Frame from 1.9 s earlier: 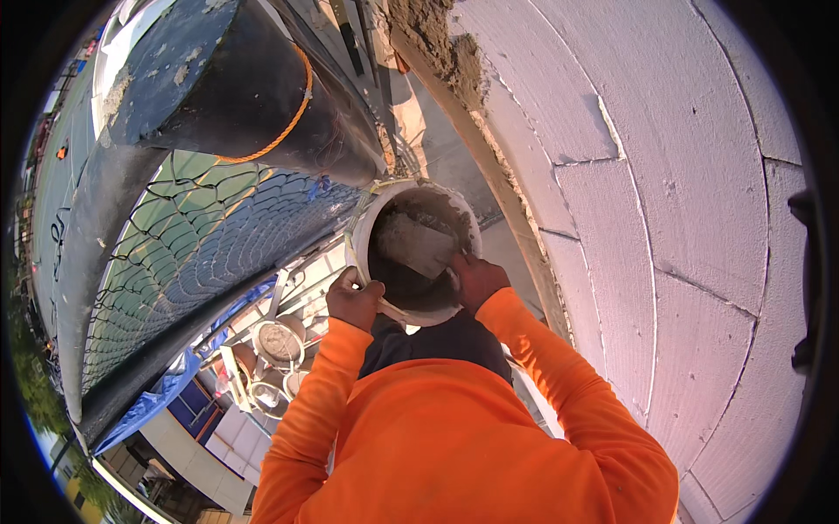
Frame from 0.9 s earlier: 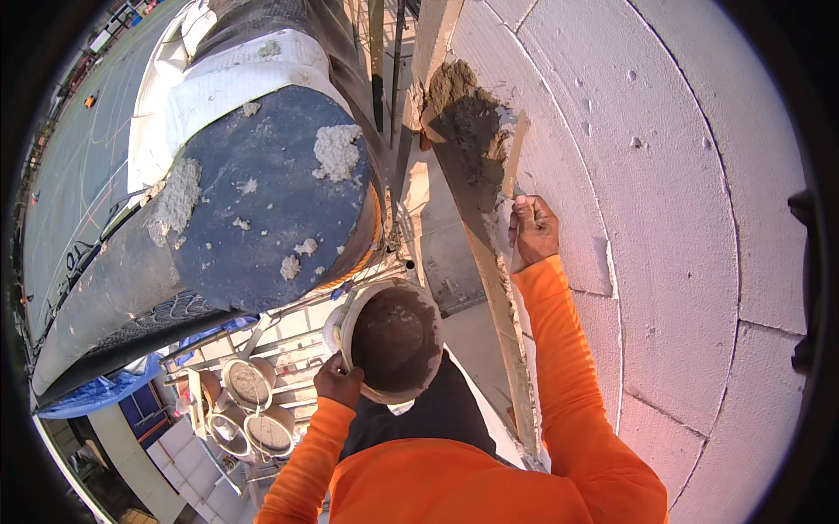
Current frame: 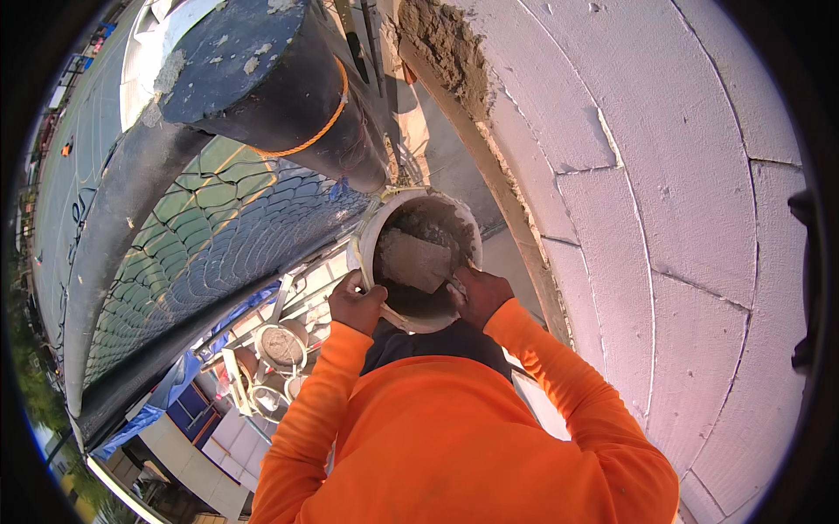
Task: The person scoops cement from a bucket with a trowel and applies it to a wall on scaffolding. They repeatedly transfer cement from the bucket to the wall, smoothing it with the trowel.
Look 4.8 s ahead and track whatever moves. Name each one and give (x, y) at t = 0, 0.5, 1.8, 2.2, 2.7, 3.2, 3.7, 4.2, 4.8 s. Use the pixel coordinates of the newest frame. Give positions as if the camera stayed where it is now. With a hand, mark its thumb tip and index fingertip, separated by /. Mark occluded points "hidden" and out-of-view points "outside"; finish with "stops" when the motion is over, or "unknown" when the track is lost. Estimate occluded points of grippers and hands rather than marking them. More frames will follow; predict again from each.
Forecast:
white cement bucket: (418, 259) (402, 263) (434, 236) (427, 236) (417, 245) (428, 249) (430, 250) (452, 291) (416, 250)
metal trowel: (419, 262) (439, 99) (454, 229) (440, 231) (392, 85) (403, 57) (399, 18) outside (435, 98)
left hand: (380, 289)/(379, 286) (373, 299)/(370, 293) (404, 273)/(399, 263) (391, 271)/(390, 270) (390, 282)/(387, 282) (397, 293)/(394, 295) (402, 293)/(401, 296) (395, 292)/(393, 293) (390, 288)/(387, 289)
right hand: (454, 288)/(458, 276) (466, 130)/(478, 118) (443, 256)/(446, 242) (469, 256)/(477, 246) (429, 104)/(438, 110) (420, 67)/(432, 66) (417, 51)/(422, 41) (434, 4)/outside (457, 129)/(459, 130)

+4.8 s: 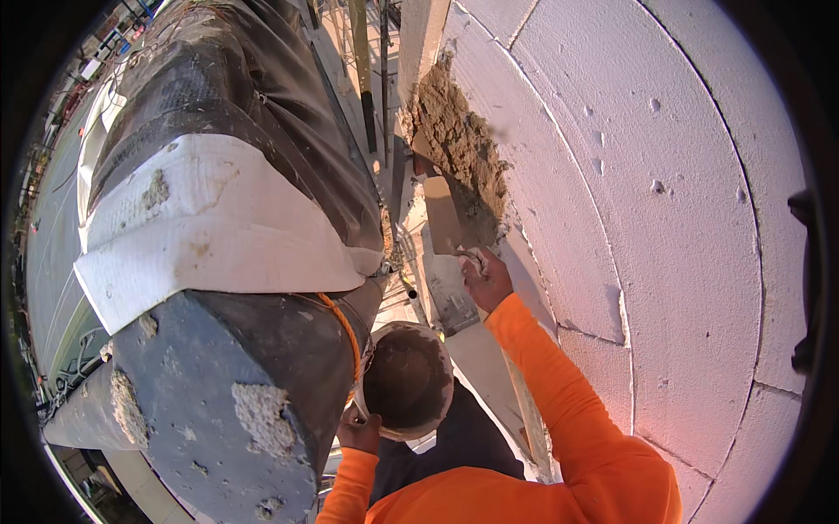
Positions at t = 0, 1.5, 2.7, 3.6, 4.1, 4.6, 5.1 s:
white cement bucket: (405, 380) (383, 405) (411, 400) (418, 394) (419, 390) (402, 385) (408, 388)
metal trowel: (444, 220) (385, 397) (439, 391) (440, 397) (420, 392) (443, 222) (486, 117)
left hand: (376, 415)/(372, 415) (348, 432)/(346, 424) (377, 426)/(373, 407) (387, 419)/(380, 400) (381, 414)/(378, 401) (371, 413)/(363, 397) (376, 419)/(370, 410)
right hand: (463, 259)/(465, 260) (419, 409)/(414, 389) (462, 422)/(463, 405) (453, 419)/(461, 410) (451, 411)/(459, 401) (473, 271)/(484, 258) (511, 175)/(506, 190)

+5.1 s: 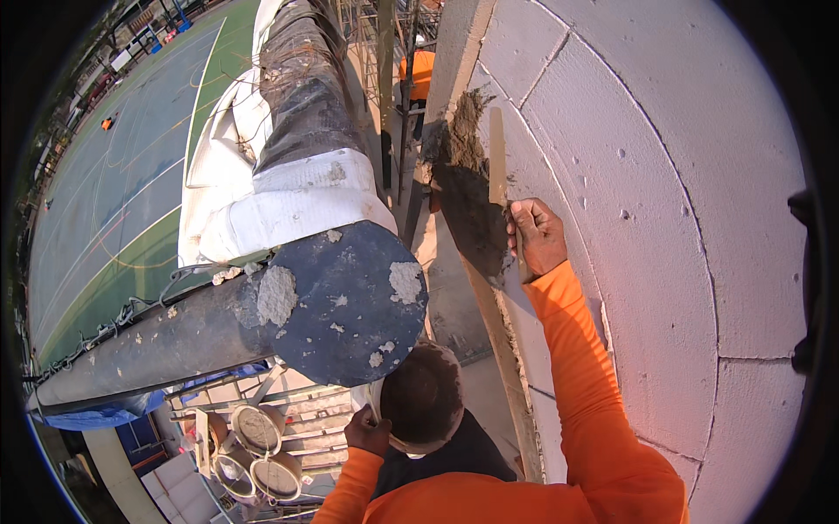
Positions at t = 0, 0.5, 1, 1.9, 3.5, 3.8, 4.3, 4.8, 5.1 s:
white cement bucket: (417, 396) (435, 393) (424, 402) (421, 393) (413, 389) (418, 390) (416, 400) (419, 391) (413, 391)
metal trowel: (498, 164) (444, 382) (433, 400) (491, 165) (500, 187) (451, 376) (410, 398) (442, 374) (465, 260)
left hand: (385, 422)/(381, 414) (403, 418)/(395, 397) (385, 419)/(384, 416) (378, 421)/(373, 422) (385, 419)/(381, 412) (386, 416)/(384, 406) (384, 419)/(380, 411) stops
right hand: (515, 211)/(511, 223) (459, 406)/(468, 401) (456, 423)/(466, 420) (484, 135)/(482, 150) (499, 258)/(510, 248) (478, 409)/(479, 394) (417, 422)/(423, 406) (468, 405)/(478, 391) (492, 308)/(503, 293)

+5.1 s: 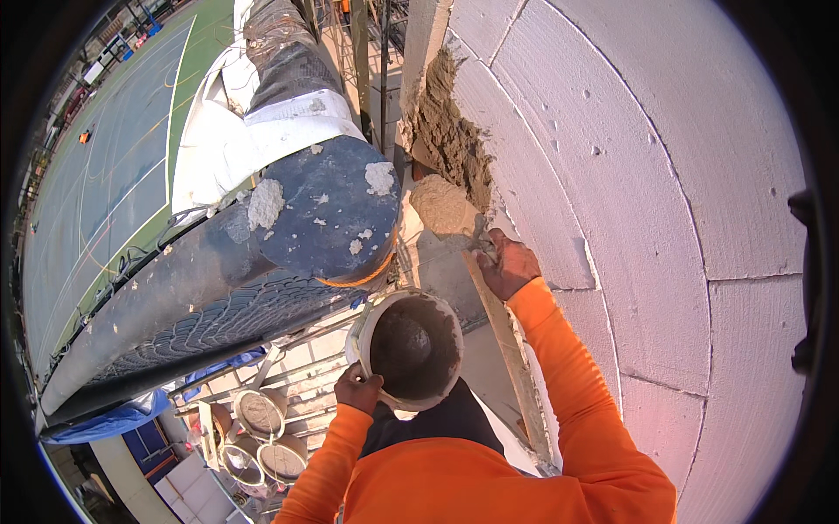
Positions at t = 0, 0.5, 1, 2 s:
white cement bucket: (408, 350) (409, 349) (428, 343) (391, 357)
metal trowel: (448, 212) (501, 137) (435, 327) (385, 346)
left hand: (378, 377)/(375, 374) (381, 381)/(379, 374) (397, 371)/(392, 356) (347, 384)/(345, 380)
right hand: (478, 257)/(488, 242) (510, 182)/(509, 191) (457, 362)/(463, 351) (388, 371)/(386, 354)

